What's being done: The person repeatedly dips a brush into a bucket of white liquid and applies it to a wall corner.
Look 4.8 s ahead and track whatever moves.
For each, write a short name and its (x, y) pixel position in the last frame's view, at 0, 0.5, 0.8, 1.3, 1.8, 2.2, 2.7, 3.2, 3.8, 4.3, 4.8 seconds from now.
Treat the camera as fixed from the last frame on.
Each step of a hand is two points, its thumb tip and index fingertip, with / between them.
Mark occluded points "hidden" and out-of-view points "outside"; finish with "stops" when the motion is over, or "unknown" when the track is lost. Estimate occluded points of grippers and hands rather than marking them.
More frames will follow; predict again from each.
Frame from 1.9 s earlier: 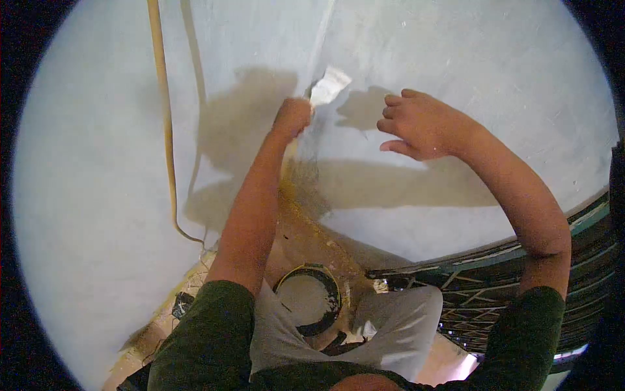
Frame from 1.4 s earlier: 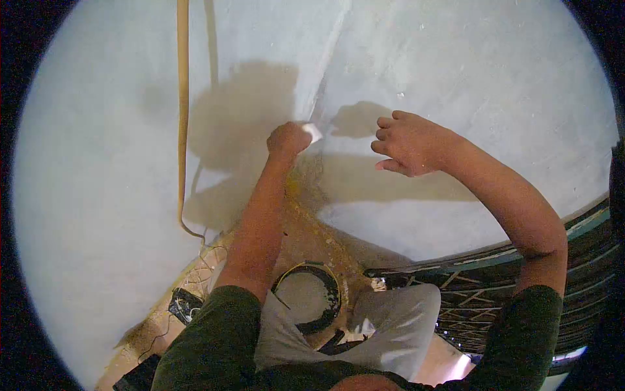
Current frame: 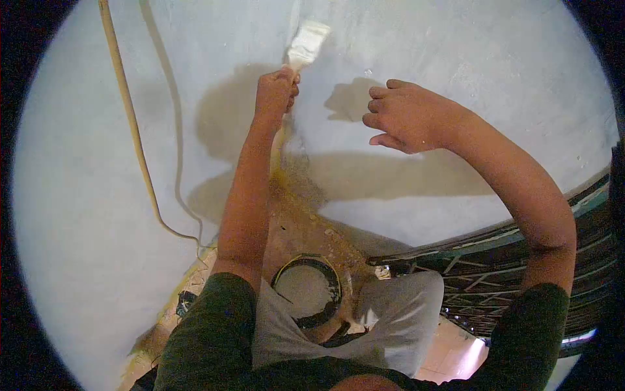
paintbrush with red-tipped handle: (303, 52) (289, 131) (286, 135) (281, 76) (281, 144) (287, 71) (280, 158) (281, 107) (295, 161) (293, 115) (295, 177)
left hand: (295, 72)/(300, 88) (278, 140)/(275, 148) (278, 142)/(272, 142) (271, 96)/(277, 108) (276, 149)/(269, 149) (278, 94)/(282, 105) (276, 162)/(271, 165) (273, 128)/(272, 133) (287, 160)/(282, 161) (285, 133)/(284, 142) (289, 179)/(285, 181)
right hand: (377, 140)/(386, 125) (360, 152)/(367, 136) (352, 157)/(359, 141) (352, 153)/(361, 138) (348, 161)/(355, 145) (348, 156)/(356, 141) (347, 167)/(354, 151) unknown

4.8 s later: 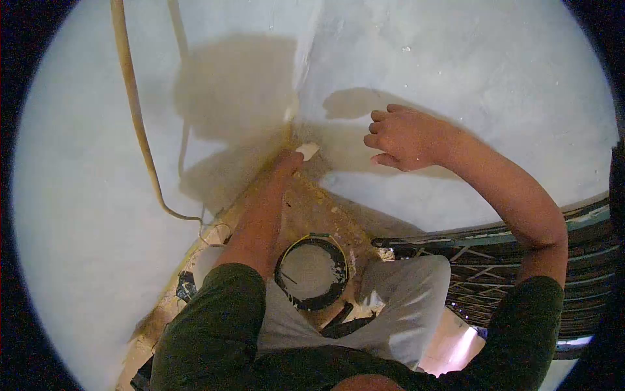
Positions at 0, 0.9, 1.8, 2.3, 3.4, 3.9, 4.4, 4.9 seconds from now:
paintbrush with red-tipped handle: (305, 152) (316, 127) (304, 147) (338, 29) (322, 95) (314, 140) (304, 149) (295, 108)
left hand: (298, 154)/(294, 156) (306, 136)/(299, 136) (298, 139)/(291, 139) (324, 51)/(326, 67) (313, 106)/(308, 118) (307, 147)/(307, 156) (299, 152)/(290, 154) (288, 125)/(285, 134)
right hand: (377, 160)/(384, 146) (423, 184)/(429, 169) (433, 191)/(439, 175) (435, 167)/(442, 152) (407, 186)/(408, 166) (368, 216)/(369, 201) (361, 219)/(360, 208) (361, 217)/(359, 207)

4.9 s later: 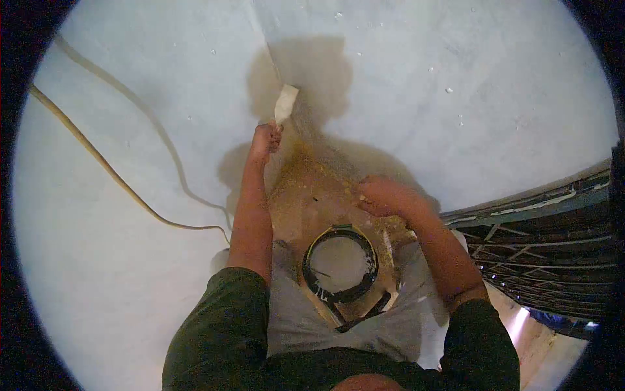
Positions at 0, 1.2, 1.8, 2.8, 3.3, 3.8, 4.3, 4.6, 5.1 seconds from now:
paintbrush with red-tipped handle: (283, 109) (285, 113) (294, 157) (294, 130) (291, 104) (286, 131) (328, 240) (355, 270) (342, 257)
left hand: (280, 126)/(280, 135) (280, 126)/(285, 137) (293, 141)/(290, 143) (290, 137)/(293, 146) (283, 115)/(279, 119) (290, 167)/(303, 175) (296, 246)/(291, 245) (298, 244)/(292, 236) (310, 240)/(305, 231)
right hand: (361, 205)/(361, 195) (351, 205)/(347, 195) (346, 205)/(342, 197) (358, 204)/(357, 196) (358, 204)/(359, 197) (335, 225)/(334, 217) (350, 261)/(348, 259) (363, 282)/(364, 283) (339, 266)/(341, 269)

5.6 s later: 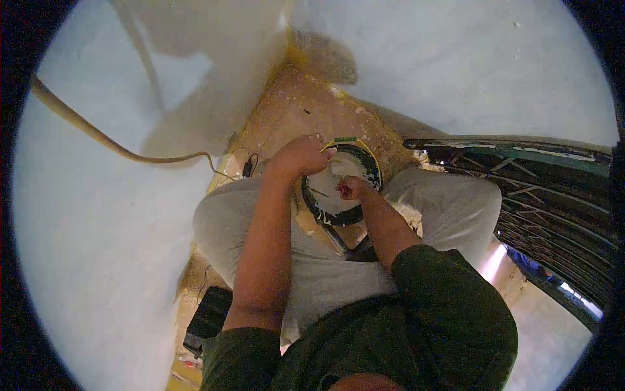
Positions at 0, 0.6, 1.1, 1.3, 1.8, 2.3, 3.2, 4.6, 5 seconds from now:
paintbrush with red-tipped handle: (340, 173) (338, 170) (338, 169) (333, 169) (333, 165) (339, 169) (389, 160) (337, 52) (375, 55)
left hand: (332, 151)/(320, 145) (332, 151)/(319, 146) (333, 150)/(319, 146) (332, 149)/(319, 140) (330, 143)/(321, 139) (313, 143)/(310, 139) (393, 198)/(388, 197) (331, 65)/(333, 87) (366, 62)/(364, 80)
right hand: (339, 182)/(340, 184) (340, 178)/(340, 181) (338, 176)/(337, 179) (337, 179)/(338, 183) (331, 176)/(330, 176) (351, 187)/(351, 191) (374, 211)/(369, 202) (397, 100)/(398, 100) (406, 107)/(412, 104)

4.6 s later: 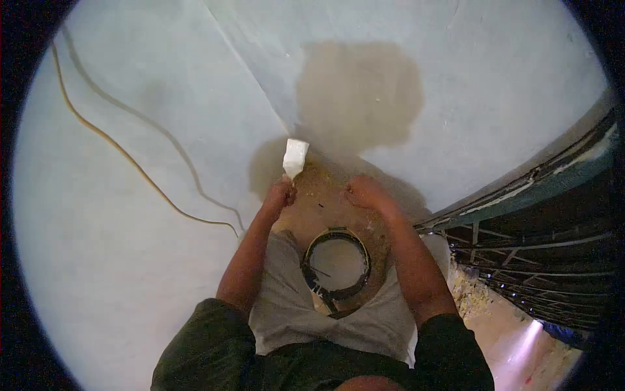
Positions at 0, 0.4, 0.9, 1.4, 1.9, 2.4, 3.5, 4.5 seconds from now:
paintbrush with red-tipped handle: (293, 164) (338, 158) (332, 170) (339, 138) (350, 179) (335, 169) (339, 180) (348, 189)
left hand: (287, 174)/(293, 188) (330, 165)/(331, 179) (327, 177)/(325, 186) (328, 151)/(331, 170) (340, 185)/(340, 200) (326, 169)/(319, 183) (333, 185)/(330, 190) (346, 196)/(341, 197)
right hand: (340, 193)/(349, 193) (357, 198)/(368, 194) (355, 202)/(368, 199) (357, 204)/(372, 203) (362, 207)/(378, 210) (355, 209)/(370, 209) (326, 209)/(337, 208) (339, 204)/(350, 204)

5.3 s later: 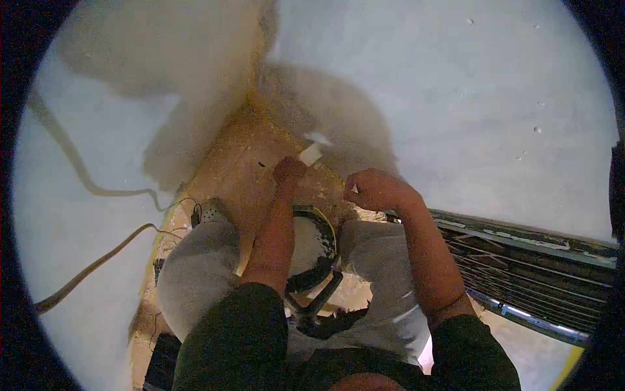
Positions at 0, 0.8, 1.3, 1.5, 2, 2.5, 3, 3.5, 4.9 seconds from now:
paintbrush with red-tipped handle: (308, 156) (304, 138) (311, 145) (311, 135) (344, 80) (332, 237) (307, 250) (298, 249) (285, 232)
left hand: (311, 154)/(307, 152) (295, 152)/(290, 153) (312, 149)/(300, 150) (307, 142)/(292, 144) (334, 108)/(319, 113) (328, 258)/(333, 253) (277, 253)/(265, 240) (280, 261)/(257, 238) (279, 258)/(264, 239)
right hand: (343, 197)/(352, 193) (343, 198)/(353, 195) (347, 196)/(353, 193) (354, 197)/(362, 192) (362, 211)/(369, 211) (348, 315)/(332, 296) (327, 272)/(329, 271) (308, 256)/(314, 257) (291, 236)/(287, 240)

